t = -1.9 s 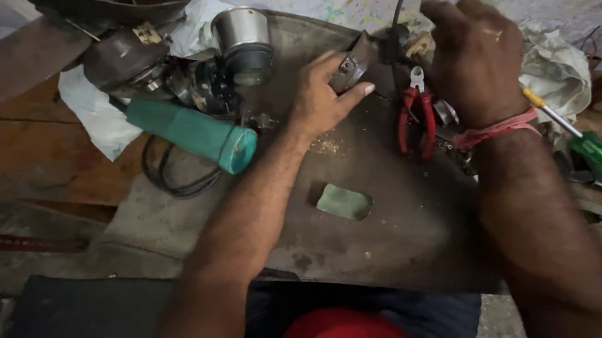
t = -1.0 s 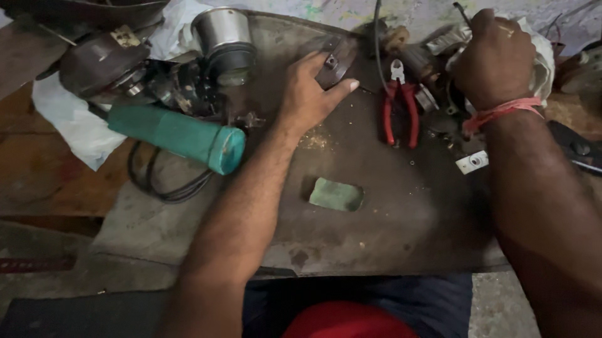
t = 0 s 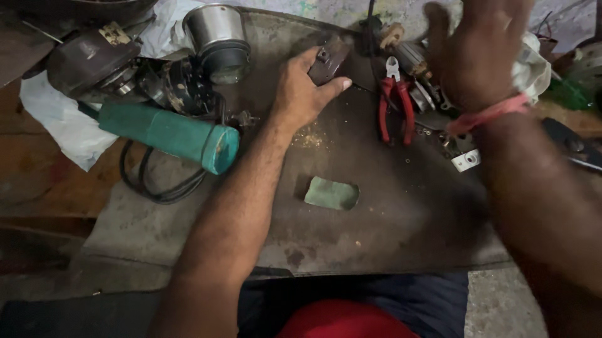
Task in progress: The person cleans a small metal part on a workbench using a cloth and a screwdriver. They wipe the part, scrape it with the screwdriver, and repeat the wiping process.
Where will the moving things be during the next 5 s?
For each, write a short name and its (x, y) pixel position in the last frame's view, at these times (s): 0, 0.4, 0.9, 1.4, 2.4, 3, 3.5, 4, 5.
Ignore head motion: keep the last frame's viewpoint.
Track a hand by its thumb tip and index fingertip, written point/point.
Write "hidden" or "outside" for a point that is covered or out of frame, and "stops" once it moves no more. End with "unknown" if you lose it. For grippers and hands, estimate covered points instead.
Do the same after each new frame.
round dark metal motor cover: (330, 60) (332, 61) (323, 55) (343, 66) (359, 68) (348, 46) (339, 56) (333, 54) (338, 61)
white cloth rag: (529, 70) (529, 70) (529, 70) (529, 70) (529, 70) (529, 70) (529, 70) (529, 70) (519, 40)
left hand: (347, 82)/(335, 53) (339, 88)/(337, 63) (332, 71)/(323, 45) (324, 58)/(321, 75) (364, 96)/(353, 77) (332, 55)/(301, 34) (296, 41)/(336, 38) (286, 34)/(335, 33) (299, 40)/(343, 44)

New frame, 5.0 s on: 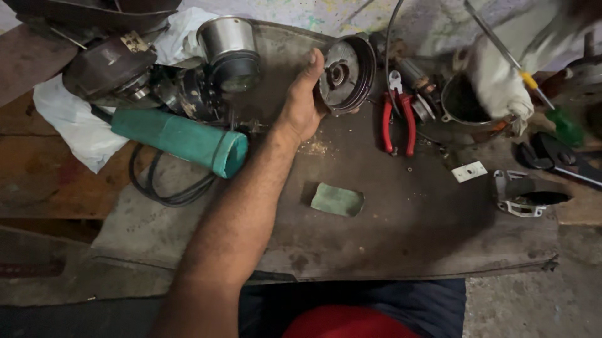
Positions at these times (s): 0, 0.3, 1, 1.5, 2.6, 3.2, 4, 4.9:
round dark metal motor cover: (345, 74) (343, 74) (325, 61) (310, 55) (308, 60) (315, 70) (328, 71) (305, 64)
white cloth rag: (513, 61) (552, 34) (450, 47) (321, 74) (327, 99) (376, 73) (343, 113) (328, 79)
left hand: (310, 54)/(350, 59) (307, 53)/(345, 56) (295, 52)/(322, 43) (302, 67)/(320, 37) (315, 72)/(323, 42) (284, 49)/(324, 47) (342, 94)/(318, 43) (304, 61)/(310, 43)
right hand: (522, 51)/(525, 38) (533, 46)/(536, 36) (488, 16)/(489, 11) (321, 70)/(321, 54) (325, 84)/(318, 62) (421, 24)/(416, 33) (333, 82)/(325, 70) (331, 99)/(318, 95)

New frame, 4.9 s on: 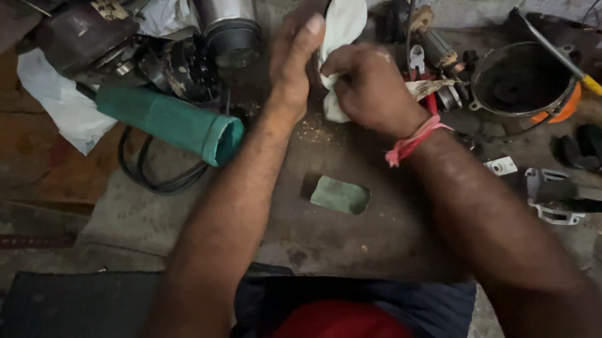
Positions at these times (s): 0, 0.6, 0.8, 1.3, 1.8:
round dark metal motor cover: (312, 33) (314, 31) (320, 29) (297, 34) (315, 50)
white cloth rag: (340, 52) (341, 40) (350, 42) (364, 112) (367, 103)
left hand: (311, 29)/(319, 4) (313, 32)/(331, 6) (330, 50)/(327, 4) (255, 10)/(279, 15) (315, 24)/(274, 13)
right hand: (342, 77)/(327, 72) (336, 90)/(323, 67) (332, 96)/(322, 82) (365, 80)/(370, 59) (451, 94)/(483, 72)

